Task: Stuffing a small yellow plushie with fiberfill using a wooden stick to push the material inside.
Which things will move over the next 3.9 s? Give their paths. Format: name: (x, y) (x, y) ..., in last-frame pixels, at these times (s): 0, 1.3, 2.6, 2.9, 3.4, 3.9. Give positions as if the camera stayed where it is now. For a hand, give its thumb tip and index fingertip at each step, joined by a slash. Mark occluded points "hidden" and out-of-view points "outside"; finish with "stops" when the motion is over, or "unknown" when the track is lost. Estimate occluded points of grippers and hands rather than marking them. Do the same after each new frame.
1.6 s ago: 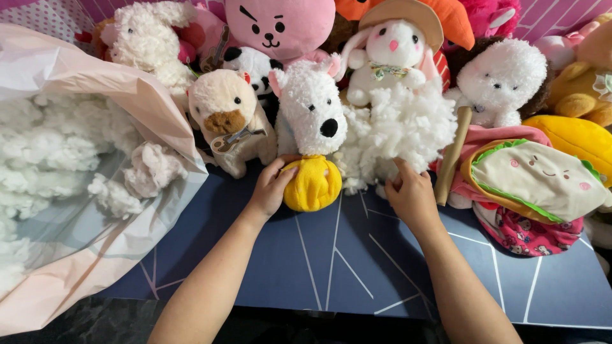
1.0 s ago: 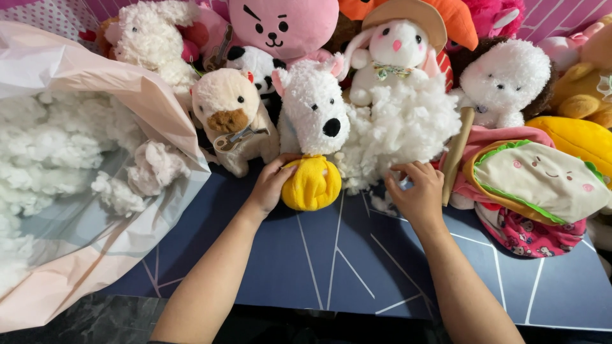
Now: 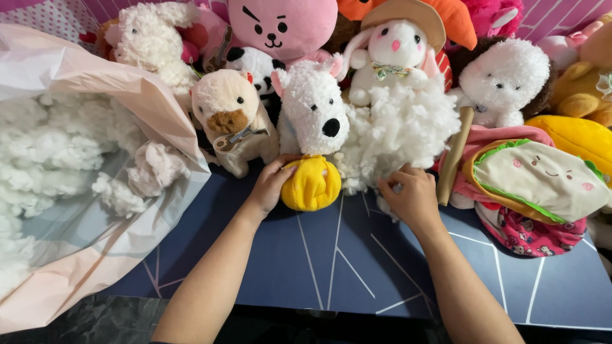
small yellow plushie: (311, 183) (311, 185) (316, 183) (317, 184) stops
small tuft of white fiberfill: (387, 199) (392, 209) (379, 212) (378, 210) (378, 197) (352, 192)
left hand: (296, 166)/(305, 159) (296, 167)/(305, 160) (296, 166)/(291, 162) (298, 166)/(296, 164) (304, 172)/(304, 168) (300, 173)/(306, 176)
right hand: (380, 181)/(391, 190) (389, 197)/(392, 192) (391, 222)/(381, 197) (363, 223)/(380, 193) (374, 212)/(384, 178) (352, 199)/(351, 191)

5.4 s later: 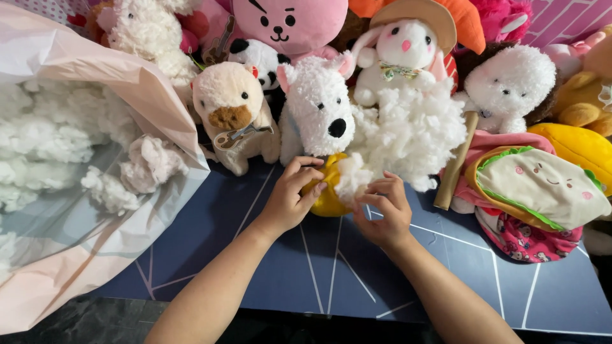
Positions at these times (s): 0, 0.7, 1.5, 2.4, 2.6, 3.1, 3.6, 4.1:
small tuft of white fiberfill: (352, 179) (350, 183) (348, 188) (343, 186) (338, 182) stops
left hand: (324, 184)/(322, 183) (330, 189)/(332, 192) (318, 174)/(315, 173) (322, 178)/(318, 177) (322, 178)/(317, 177) (324, 180)/(322, 180) (324, 180)/(322, 179) (332, 190)/(330, 184)
right hand: (354, 201)/(358, 199) (336, 199)/(338, 198) (350, 206)/(360, 176) (356, 193)/(360, 186) (346, 202)/(342, 194) (344, 198)/(346, 199) (330, 213)/(333, 194) (337, 216)/(333, 209)

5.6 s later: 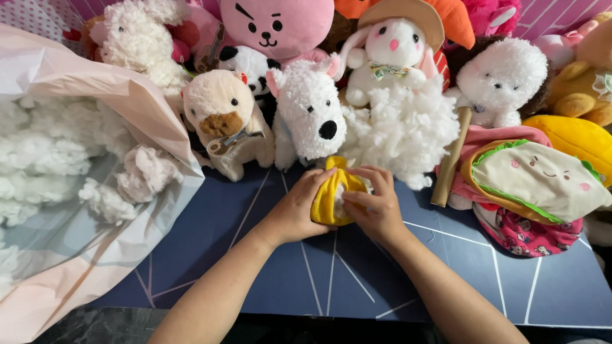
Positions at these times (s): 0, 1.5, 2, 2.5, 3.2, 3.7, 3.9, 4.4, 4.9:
small yellow plushie: (337, 195) (333, 187) (338, 192) (331, 187) (326, 186) stops
brown wooden stick: (451, 157) (451, 157) (451, 157) (451, 157) (452, 158) (480, 144) (470, 184) (512, 181) (476, 195)
left hand: (336, 230)/(335, 166) (328, 213)/(335, 168) (329, 215)/(347, 182) (323, 216)/(330, 165) (323, 221)/(319, 162) (322, 220)/(315, 163) (322, 221)/(315, 164) (321, 220)/(315, 164) (324, 219)/(317, 159)
right hand: (344, 195)/(344, 195) (340, 197)/(348, 199) (354, 197)/(365, 170) (331, 209)/(336, 193) (446, 172)/(465, 151) (482, 170)/(496, 157) (495, 203)/(475, 187) (460, 188)/(447, 182) (413, 191)/(423, 178)

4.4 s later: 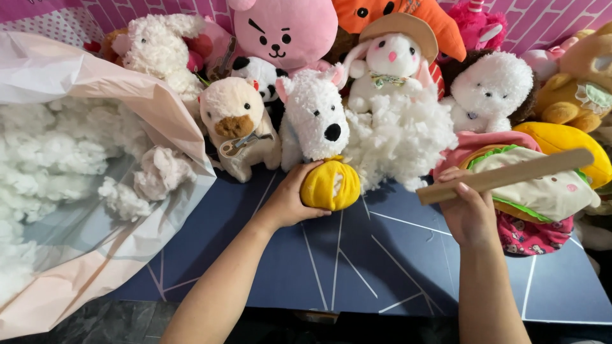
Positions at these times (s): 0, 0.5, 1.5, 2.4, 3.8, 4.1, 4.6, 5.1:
small yellow plushie: (331, 185) (332, 186) (336, 191) (341, 196) (334, 195) (336, 190) (332, 183) (336, 184)
brown wooden stick: (505, 177) (473, 191) (390, 204) (384, 218) (386, 195) (395, 186) (427, 206) (412, 213)
left hand: (328, 216)/(323, 163) (332, 214)/(325, 159) (340, 223)/(341, 175) (340, 222)/(347, 185) (341, 217)/(326, 159) (335, 218)/(330, 160) (330, 208)/(326, 161) (334, 211)/(331, 160)
right hand: (458, 186)/(446, 181) (414, 190)/(424, 177) (361, 197)/(362, 189) (344, 210)/(347, 200) (397, 190)/(384, 192) (413, 182)/(398, 182) (454, 211)/(440, 202) (420, 223)/(411, 217)

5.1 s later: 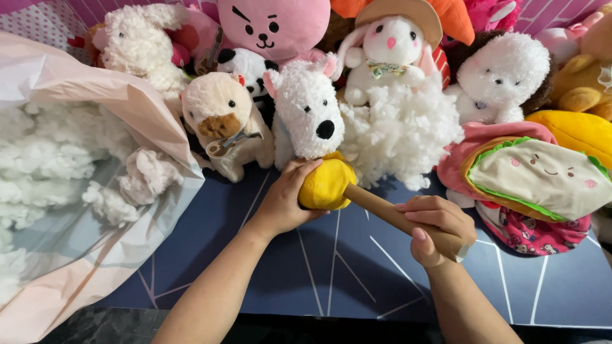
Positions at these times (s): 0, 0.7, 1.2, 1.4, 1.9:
small yellow plushie: (328, 184) (331, 185) (320, 187) (319, 189) (315, 193)
brown wooden stick: (405, 221) (391, 205) (400, 191) (381, 193) (386, 203)
left hand: (326, 212)/(322, 159) (333, 216)/(334, 179) (313, 206)/(318, 162) (323, 217)/(324, 167) (311, 198)/(317, 175)
right hand: (415, 230)/(407, 222) (382, 203)/(379, 199) (423, 188)/(408, 188) (393, 189)/(379, 187) (406, 203)/(390, 197)

